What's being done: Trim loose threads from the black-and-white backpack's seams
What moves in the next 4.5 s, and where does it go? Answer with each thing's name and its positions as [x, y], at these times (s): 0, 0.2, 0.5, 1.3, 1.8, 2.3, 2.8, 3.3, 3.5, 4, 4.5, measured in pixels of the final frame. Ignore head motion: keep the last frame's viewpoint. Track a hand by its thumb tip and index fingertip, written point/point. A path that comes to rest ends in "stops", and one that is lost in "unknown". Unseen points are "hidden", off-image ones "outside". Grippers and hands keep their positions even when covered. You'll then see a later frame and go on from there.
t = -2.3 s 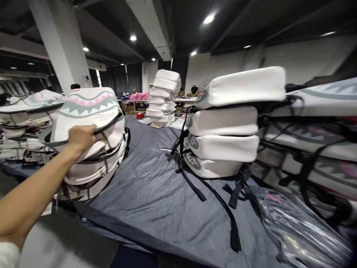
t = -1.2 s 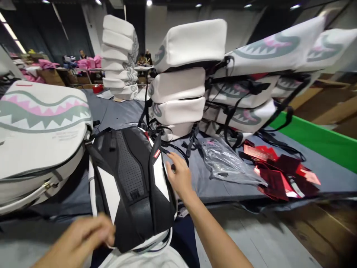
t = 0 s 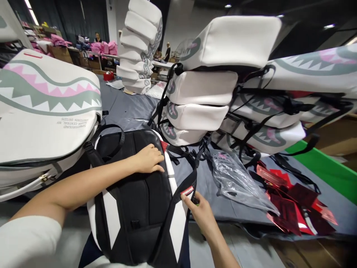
black-and-white backpack: [138, 197] [135, 196] [132, 194] [133, 191] [135, 186] [137, 176] [137, 176] [137, 176] [137, 176] [137, 176] [136, 182]
green pen-shaped thread trimming tool: [194, 199] [189, 199] [193, 189] [185, 175] [177, 166] [177, 169] [177, 169] [177, 170] [177, 170] [176, 170] [179, 169]
left hand: [162, 167]/[156, 158] [155, 150]/[148, 145] [172, 193]/[173, 183] [161, 158]/[155, 155] [156, 165]/[155, 160] [154, 160]/[150, 153] [151, 172]/[148, 161] [140, 162]/[141, 164] [142, 159]/[138, 167] [143, 162]/[139, 168] [157, 162]/[160, 161]
right hand: [182, 192]/[183, 193] [181, 195]/[183, 193] [188, 173]/[194, 160] [180, 166]/[175, 163] [169, 159]/[167, 165] [169, 162]/[167, 164] [168, 163]/[167, 165] [168, 163]/[168, 165] [168, 164]/[167, 165] [168, 163]/[167, 165] [172, 162]/[170, 166]

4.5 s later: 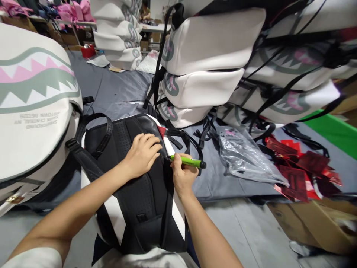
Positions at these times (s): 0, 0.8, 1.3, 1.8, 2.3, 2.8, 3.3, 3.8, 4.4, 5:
black-and-white backpack: [135, 186] [131, 176] [128, 174] [127, 173] [125, 169] [123, 169] [124, 169] [128, 174] [130, 182] [139, 244]
green pen-shaped thread trimming tool: [186, 161] [179, 157] [179, 154] [180, 154] [178, 153] [176, 153] [179, 156] [183, 161] [179, 156] [210, 223]
left hand: [158, 156]/[162, 154] [158, 158]/[159, 159] [158, 158]/[159, 159] [158, 157]/[158, 160] [157, 156]/[158, 157] [158, 155]/[157, 155] [159, 156]/[157, 155] [159, 156]/[157, 156] [158, 158]/[157, 154] [175, 191]/[160, 176]
right hand: [176, 153]/[174, 157] [167, 152]/[167, 157] [167, 149]/[167, 155] [167, 150]/[167, 156] [165, 150]/[165, 155] [165, 149]/[165, 155] [167, 151]/[167, 156] [168, 156]/[169, 157] [167, 153]/[167, 156] [196, 202]/[203, 204]

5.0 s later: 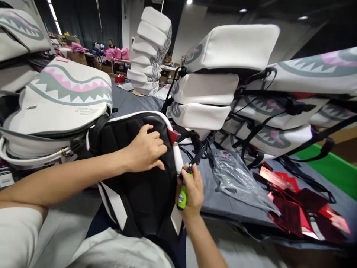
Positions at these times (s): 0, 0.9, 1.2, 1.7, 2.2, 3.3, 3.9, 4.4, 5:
black-and-white backpack: [139, 179] [150, 202] [150, 199] [150, 198] [147, 193] [146, 187] [145, 186] stops
green pen-shaped thread trimming tool: [184, 190] [163, 201] [168, 199] [175, 182] [169, 176] [165, 174] stops
left hand: [165, 165]/[157, 154] [155, 163]/[162, 147] [156, 175]/[169, 145] [155, 170]/[170, 147] [156, 166]/[169, 146] [155, 162]/[164, 146] stops
right hand: [178, 182]/[179, 173] [158, 186]/[153, 182] [162, 186]/[158, 180] [166, 176]/[169, 168] [161, 173]/[162, 172] [161, 176]/[155, 172] [161, 176]/[156, 171] stops

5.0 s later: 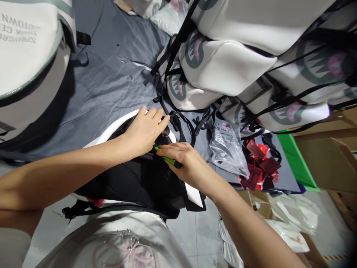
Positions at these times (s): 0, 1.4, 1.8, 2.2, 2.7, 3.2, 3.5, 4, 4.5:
black-and-white backpack: [138, 170] [137, 170] [138, 170] [140, 170] [137, 170] [141, 171] [146, 177] [154, 182] [156, 183]
green pen-shaped thread trimming tool: [168, 158] [172, 159] [171, 159] [172, 159] [172, 158] [172, 157] [171, 160] [169, 158] [160, 153]
left hand: [155, 138]/[169, 116] [156, 136]/[168, 116] [154, 138]/[168, 116] [155, 137]/[168, 117] [156, 138]/[169, 115] [156, 138]/[169, 116] [142, 146]/[170, 114] [139, 138]/[166, 115] [139, 138]/[167, 113]
right hand: [168, 159]/[156, 156] [166, 160]/[157, 155] [167, 160]/[157, 155] [168, 160]/[159, 154] [164, 157]/[160, 151] [165, 157]/[161, 151] [164, 158]/[161, 151] [164, 158]/[161, 151] [155, 154]/[153, 147]

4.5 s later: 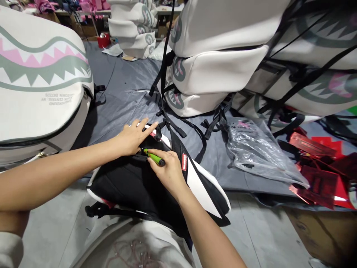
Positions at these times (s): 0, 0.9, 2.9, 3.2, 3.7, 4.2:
black-and-white backpack: [156, 186] [157, 184] [138, 178] [151, 182] stops
left hand: [139, 147]/[157, 124] [133, 142]/[154, 122] [136, 139]/[150, 123] [132, 141]/[150, 122] stops

